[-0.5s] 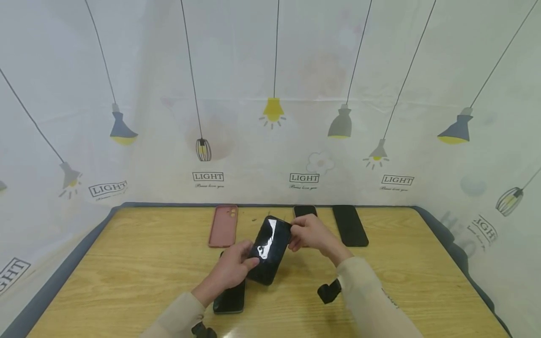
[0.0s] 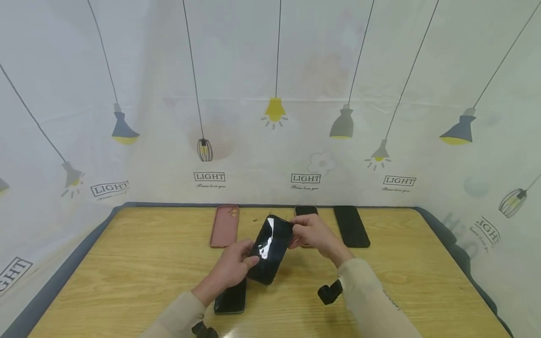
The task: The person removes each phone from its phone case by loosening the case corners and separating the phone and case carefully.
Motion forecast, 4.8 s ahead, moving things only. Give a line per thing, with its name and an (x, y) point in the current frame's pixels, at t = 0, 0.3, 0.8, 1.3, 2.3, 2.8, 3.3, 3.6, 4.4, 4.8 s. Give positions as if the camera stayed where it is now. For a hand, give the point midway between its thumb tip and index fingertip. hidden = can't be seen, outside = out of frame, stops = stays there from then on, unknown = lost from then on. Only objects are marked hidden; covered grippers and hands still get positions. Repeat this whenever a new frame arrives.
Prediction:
black smartphone with silver edge: (270, 250) (269, 249) (268, 250) (267, 251) (264, 253) (263, 246) (261, 237) (260, 232) (262, 226) (266, 227)
black phone case: (270, 251) (269, 250) (268, 251) (267, 252) (264, 254) (264, 247) (262, 237) (261, 233) (263, 226) (266, 228)
left hand: (260, 252) (260, 252) (258, 252) (257, 252) (255, 254) (255, 249) (254, 242) (253, 239) (256, 232) (258, 233)
right hand: (289, 227) (287, 225) (286, 228) (285, 228) (282, 228) (279, 225) (273, 233) (271, 243) (269, 251) (272, 255)

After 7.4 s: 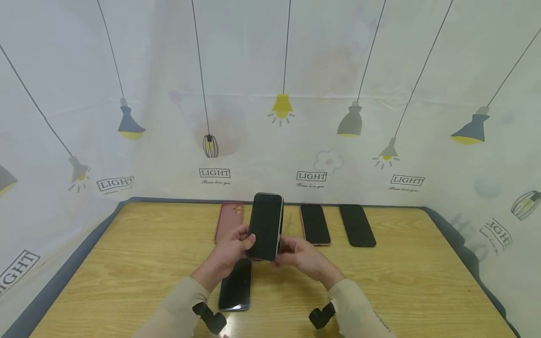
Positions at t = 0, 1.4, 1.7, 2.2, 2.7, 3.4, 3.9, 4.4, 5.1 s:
black smartphone with silver edge: (265, 226) (268, 226) (267, 226) (266, 226) (269, 225) (273, 224) (278, 223) (280, 224) (284, 231)
black phone case: (267, 227) (267, 226) (266, 226) (265, 226) (266, 225) (255, 220) stops
right hand: (273, 249) (277, 246) (277, 246) (277, 244) (280, 242) (283, 239) (286, 239) (290, 241) (295, 245)

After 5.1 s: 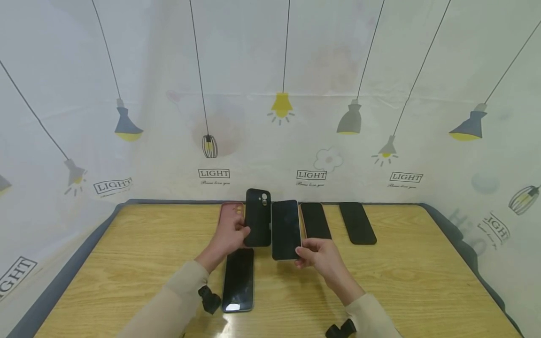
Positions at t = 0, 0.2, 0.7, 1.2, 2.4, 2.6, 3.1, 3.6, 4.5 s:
black smartphone with silver edge: (286, 230) (287, 232) (288, 238) (289, 244) (289, 267) (287, 273) (285, 276) stops
left hand: (251, 226) (250, 225) (249, 222) (249, 222) (253, 215) stops
right hand: (297, 244) (297, 246) (298, 252) (299, 260) (300, 282) (298, 286) (296, 291) (296, 296) (303, 288)

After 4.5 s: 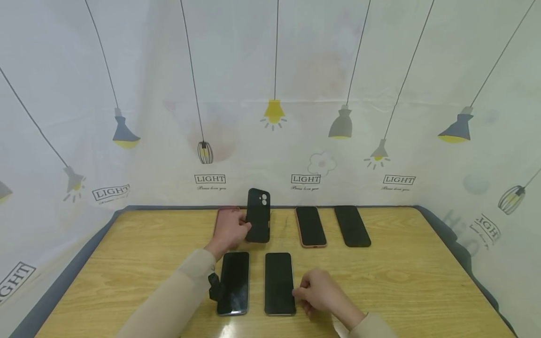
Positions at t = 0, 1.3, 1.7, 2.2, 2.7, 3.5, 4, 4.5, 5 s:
black phone case: (258, 215) (263, 225) (264, 226) (264, 221) stops
left hand: (251, 221) (254, 226) (253, 229) (252, 232) (252, 229) (272, 229) (278, 234) stops
right hand: (297, 291) (306, 261) (305, 259) (305, 254) (311, 248) (323, 236) (318, 235) (312, 239) (312, 237)

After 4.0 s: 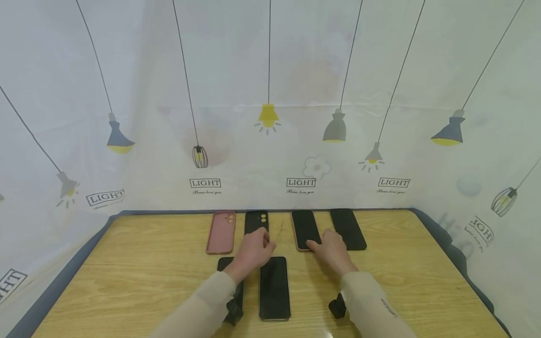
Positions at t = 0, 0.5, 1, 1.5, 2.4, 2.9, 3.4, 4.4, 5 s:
smartphone in a pink case: (306, 230) (305, 230) (305, 229) (302, 230) (284, 231) (283, 235) (290, 246) (292, 251) (293, 254)
left hand: (273, 238) (273, 240) (270, 239) (270, 238) (281, 241) (279, 245) (283, 255) (282, 258) (281, 259)
right hand: (314, 239) (308, 243) (308, 241) (310, 238) (295, 241) (293, 244) (306, 224) (309, 228) (311, 231)

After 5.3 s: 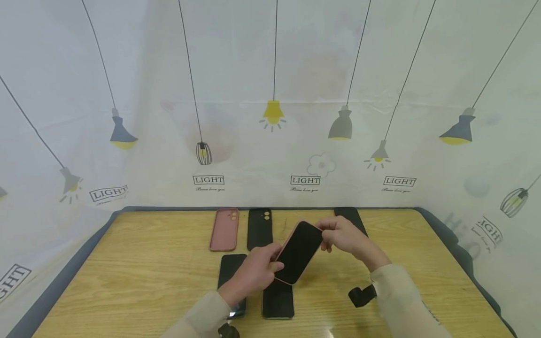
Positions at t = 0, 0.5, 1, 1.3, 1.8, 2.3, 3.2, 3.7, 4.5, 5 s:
smartphone in a pink case: (298, 253) (298, 253) (298, 253) (298, 253) (297, 254) (296, 255) (292, 243) (291, 237) (288, 229) (289, 227)
left hand: (284, 258) (283, 256) (283, 255) (283, 254) (281, 255) (281, 254) (281, 248) (282, 241) (280, 237) (280, 234)
right hand: (315, 231) (316, 236) (316, 238) (317, 239) (317, 240) (316, 241) (308, 226) (303, 231) (298, 250) (295, 253)

